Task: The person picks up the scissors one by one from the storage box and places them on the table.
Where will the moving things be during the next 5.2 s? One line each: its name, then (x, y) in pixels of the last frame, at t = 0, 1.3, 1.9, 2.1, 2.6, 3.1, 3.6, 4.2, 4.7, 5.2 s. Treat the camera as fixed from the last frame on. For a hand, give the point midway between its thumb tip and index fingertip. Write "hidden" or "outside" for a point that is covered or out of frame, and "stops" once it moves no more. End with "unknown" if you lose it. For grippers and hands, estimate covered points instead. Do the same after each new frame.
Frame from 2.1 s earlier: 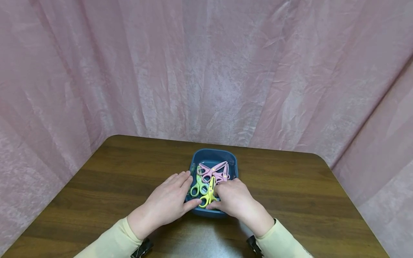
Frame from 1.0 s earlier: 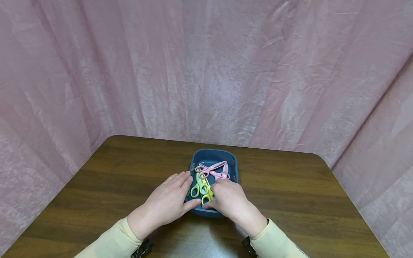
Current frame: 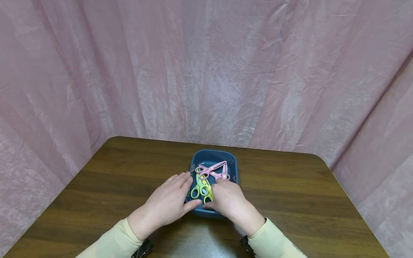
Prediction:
yellow scissors: (209, 193) (212, 192) (220, 190) (223, 189) (234, 185) (248, 182) (266, 180) (282, 181) (290, 179) (298, 178)
right hand: (208, 201) (214, 201) (221, 199) (223, 197) (233, 192) (245, 189) (263, 186) (279, 186) (286, 186) (295, 188)

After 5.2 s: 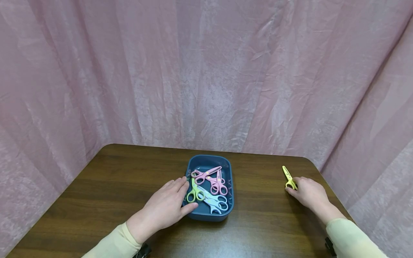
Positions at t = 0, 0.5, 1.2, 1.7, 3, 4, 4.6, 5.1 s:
yellow scissors: (289, 178) (296, 176) (301, 172) stops
right hand: (287, 188) (293, 186) (298, 181) (300, 179) (276, 170) (234, 174) (224, 180) (220, 183)

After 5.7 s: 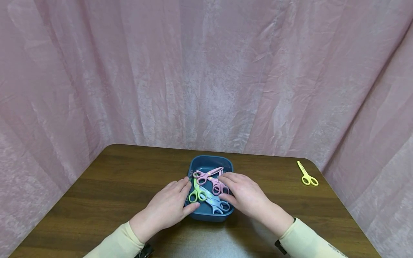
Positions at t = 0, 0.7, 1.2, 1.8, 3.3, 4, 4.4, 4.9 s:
right hand: (217, 187) (211, 193) (208, 193) (209, 195) (207, 202) (207, 199) (210, 195) (208, 195)

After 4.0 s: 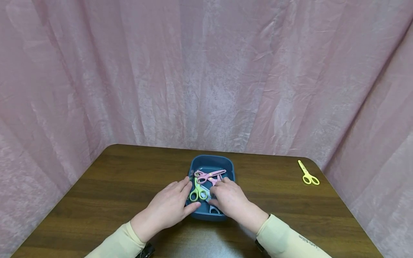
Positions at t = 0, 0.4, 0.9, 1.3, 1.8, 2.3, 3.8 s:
pink scissors: (219, 179) (220, 180) (220, 180) (219, 182) (219, 182) (216, 183) (223, 188)
right hand: (208, 198) (210, 195) (209, 195) (208, 197) (208, 198) (210, 197) (216, 201)

